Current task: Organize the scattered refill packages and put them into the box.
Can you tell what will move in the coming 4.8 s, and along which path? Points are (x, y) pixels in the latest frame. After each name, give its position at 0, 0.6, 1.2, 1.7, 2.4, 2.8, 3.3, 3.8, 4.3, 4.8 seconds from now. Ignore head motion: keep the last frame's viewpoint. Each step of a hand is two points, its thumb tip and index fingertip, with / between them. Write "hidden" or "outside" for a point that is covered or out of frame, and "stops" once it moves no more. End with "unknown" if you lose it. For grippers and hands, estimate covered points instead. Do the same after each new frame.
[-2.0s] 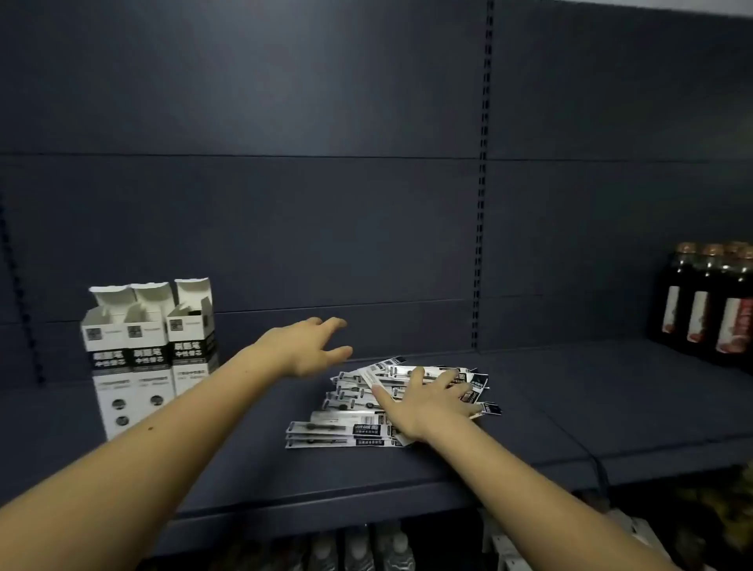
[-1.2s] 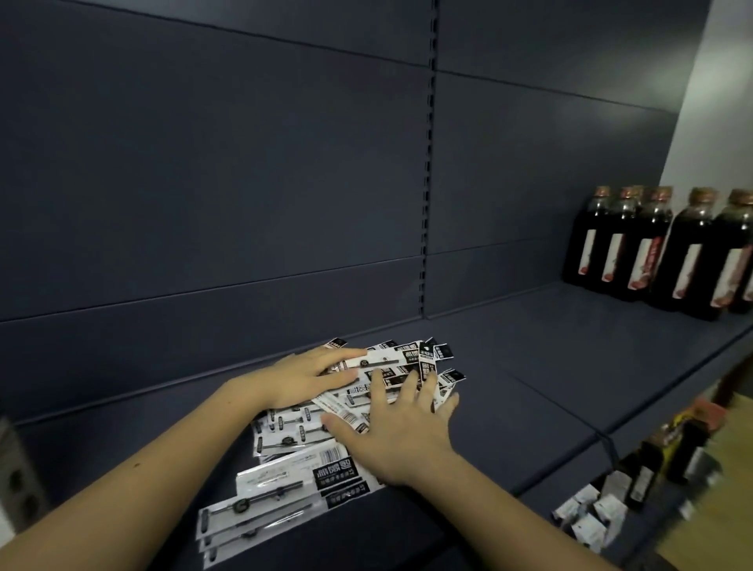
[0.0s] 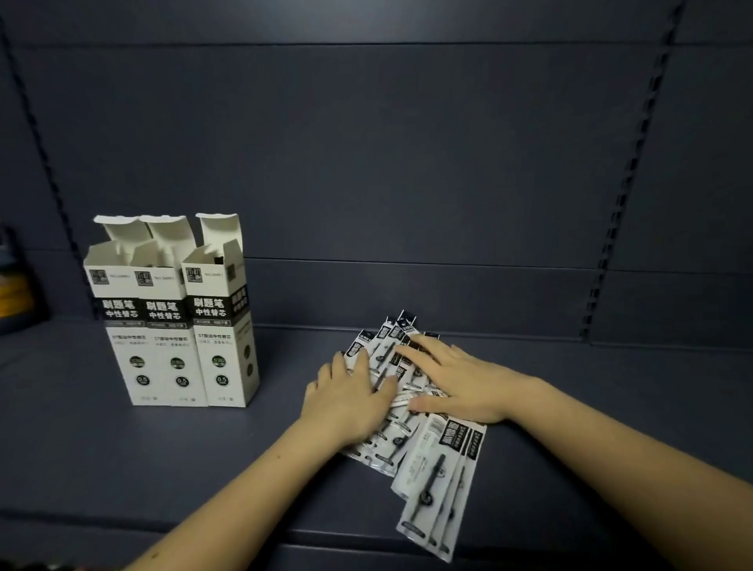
pile of pen refill packages: (408, 418) (405, 416) (388, 421) (403, 411) (380, 412) stops
open white and black refill box: (221, 321) (221, 321) (221, 321) (221, 321) (221, 321) (216, 320) (214, 369) (196, 438) outside (167, 501)
slim pen refill package: hidden hidden hidden hidden hidden hidden hidden hidden (430, 368) (440, 343)
left hand: (394, 375)/(364, 345) (391, 386)/(404, 358) (380, 401)/(374, 357) (397, 386)/(402, 355) (289, 339)/(306, 308) (201, 336)/(215, 316) (229, 377)/(206, 311) (200, 471)/(205, 368) outside/(170, 464) (172, 543)/(181, 416)
right hand: (407, 402)/(398, 344) (407, 435)/(443, 370) (431, 399)/(438, 355) (414, 379)/(414, 348) (340, 348)/(348, 328) (221, 357)/(251, 328) (204, 426)/(229, 376) (390, 356)/(398, 368) (410, 352)/(414, 353) (446, 348)/(454, 339)

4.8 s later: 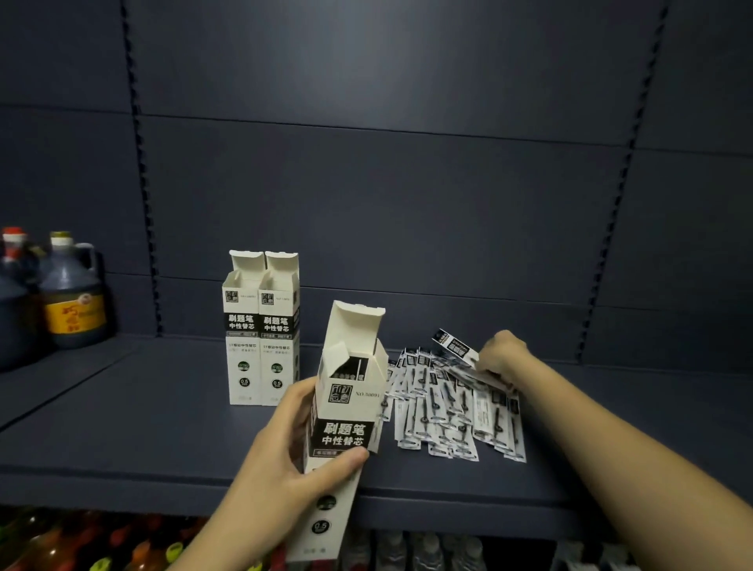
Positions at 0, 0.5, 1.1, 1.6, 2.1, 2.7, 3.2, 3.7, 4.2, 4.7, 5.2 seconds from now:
open white and black refill box: (342, 445) (340, 426) (317, 426) (325, 430) (364, 427) (353, 423) (343, 420) (346, 418) (344, 415) (343, 411) (340, 411)
slim pen refill package: (473, 359) (445, 299) (400, 258) (369, 344) hidden hidden hidden hidden hidden hidden hidden
slim pen refill package: hidden hidden hidden hidden hidden (441, 387) (434, 353) (461, 254) (392, 307) (372, 312) (362, 341)
left hand: (364, 463)/(348, 389) (361, 439)/(347, 372) (341, 439)/(330, 368) (352, 443)/(340, 376) (392, 441)/(370, 373) (387, 433)/(366, 370) (365, 432)/(351, 369) (371, 430)/(354, 368) stops
right hand: (478, 363)/(484, 356) (440, 324)/(437, 317) (367, 303)/(372, 262) (359, 331)/(376, 377) (446, 329)/(447, 343) (418, 372)/(441, 380) (450, 366)/(445, 364) (436, 276)/(426, 275) (375, 336)/(374, 309) (369, 313)/(373, 328) (361, 339)/(377, 369)

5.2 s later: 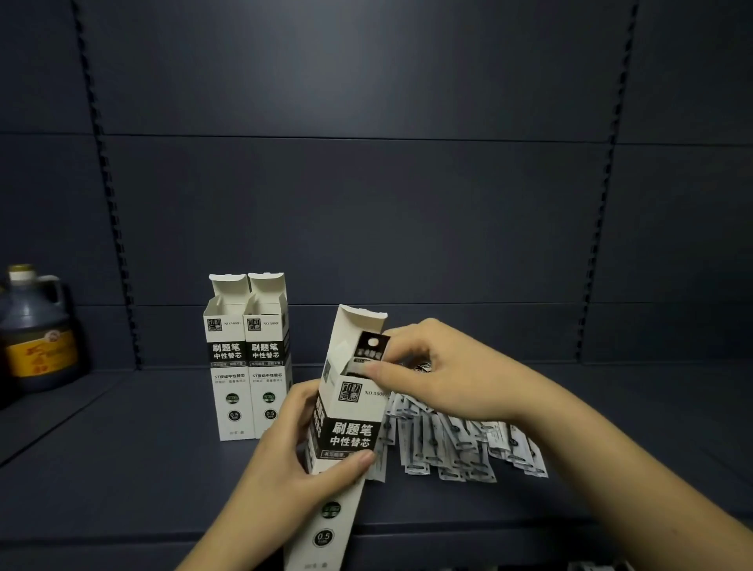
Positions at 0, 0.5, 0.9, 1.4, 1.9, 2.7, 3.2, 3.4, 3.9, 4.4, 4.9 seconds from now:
open white and black refill box: (344, 447) (327, 440) (321, 448) (318, 453) (337, 451) (334, 453) (333, 450) (331, 452) (328, 450) (332, 443) (330, 437)
slim pen refill package: hidden hidden (419, 398) (428, 395) (432, 291) (382, 359) (375, 356) (368, 364) hidden hidden hidden
left hand: (378, 467)/(357, 392) (366, 450)/(337, 390) (352, 461)/(332, 392) (349, 471)/(330, 396) (377, 469)/(350, 396) (368, 477)/(356, 402) (367, 478)/(354, 404) (368, 471)/(350, 399) (363, 466)/(348, 394) (369, 467)/(356, 389) (365, 466)/(349, 386)
right hand: (362, 365)/(381, 398) (405, 326)/(391, 329) (402, 390)/(408, 387) (435, 391)/(419, 387) (417, 324)/(409, 318) (364, 376)/(367, 379) (364, 353)/(364, 339) (359, 362)/(359, 370) (347, 369)/(376, 414) (386, 339)/(365, 389) (460, 406)/(460, 413)

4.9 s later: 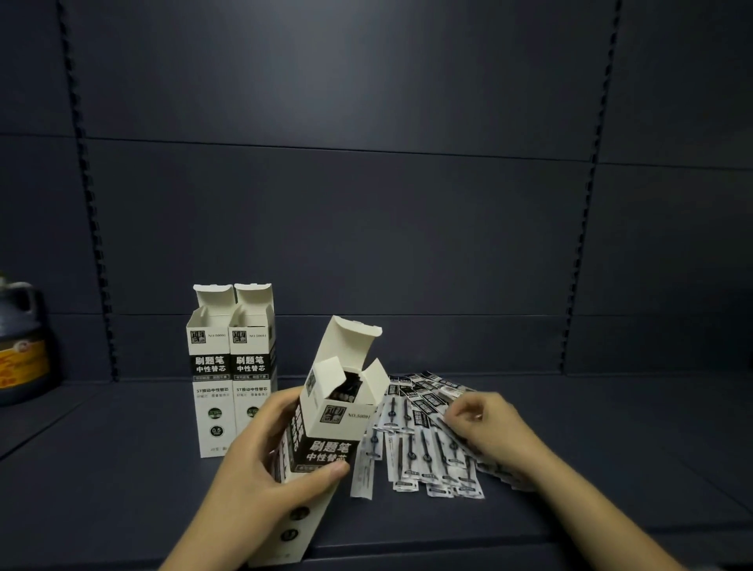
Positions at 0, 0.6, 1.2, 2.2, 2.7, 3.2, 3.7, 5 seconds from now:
slim pen refill package: (447, 426) (440, 427) (427, 328) (379, 361) (367, 353) (362, 381) (354, 380) hidden
left hand: (352, 486)/(338, 403) (354, 496)/(334, 414) (345, 498)/(331, 411) (351, 496)/(339, 409) (351, 495)/(337, 412) (348, 493)/(334, 408) (355, 501)/(336, 406) (355, 492)/(340, 407)
right hand: (447, 420)/(448, 427) (434, 435)/(451, 421) (403, 371)/(400, 356) (357, 384)/(355, 380) (357, 347)/(352, 351) (343, 390)/(366, 404) (345, 377)/(353, 401) (467, 385)/(459, 389)

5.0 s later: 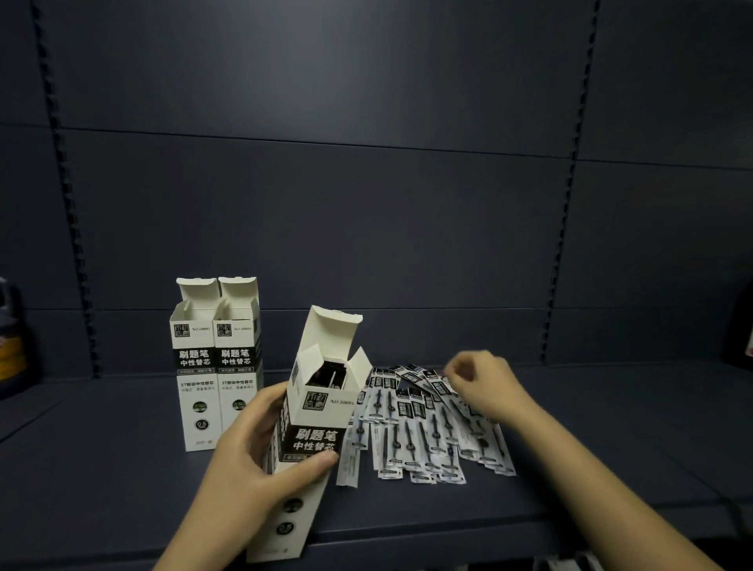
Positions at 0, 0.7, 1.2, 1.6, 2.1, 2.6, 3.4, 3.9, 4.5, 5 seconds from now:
slim pen refill package: (459, 418) (455, 419) (425, 362) (427, 280) (383, 304) (372, 323) (350, 340) (353, 346) (350, 359) (341, 373)
left hand: (339, 477)/(324, 396) (347, 481)/(323, 397) (337, 468)/(324, 392) (346, 463)/(334, 389) (347, 468)/(335, 392) (358, 468)/(337, 393) (346, 464)/(332, 389) (343, 461)/(336, 395) (348, 467)/(334, 391) (345, 469)/(335, 393)
right hand: (451, 375)/(443, 380) (445, 412)/(459, 407) (428, 387)/(431, 388) (395, 326)/(391, 316) (364, 322)/(364, 360) (351, 341)/(353, 335) (328, 355)/(329, 367) (327, 365)/(332, 354) (343, 347)/(335, 355) (333, 375)/(344, 399)

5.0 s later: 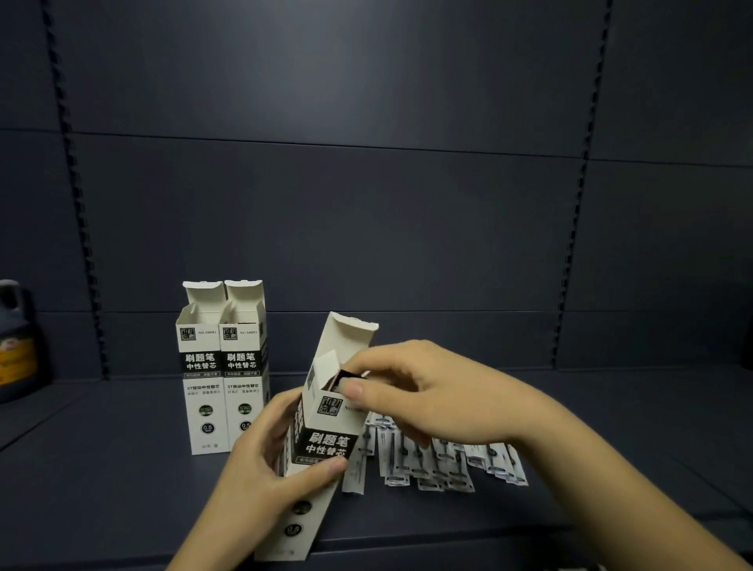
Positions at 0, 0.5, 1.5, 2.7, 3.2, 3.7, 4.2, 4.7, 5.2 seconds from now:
slim pen refill package: hidden hidden (474, 424) (484, 386) (420, 322) (452, 266) (406, 281) (381, 324) (370, 344)
left hand: (351, 478)/(341, 400) (347, 480)/(330, 395) (352, 483)/(335, 402) (355, 483)/(342, 400) (348, 482)/(332, 397) (343, 484)/(323, 399) (363, 483)/(336, 403) stops
right hand: (339, 382)/(350, 406) (423, 327)/(423, 345) (464, 433)/(482, 428) (490, 403)/(509, 411) (428, 349)/(406, 352) (403, 307)/(411, 287) (371, 315)/(383, 315) (357, 336)/(363, 360) (354, 356)/(362, 323)

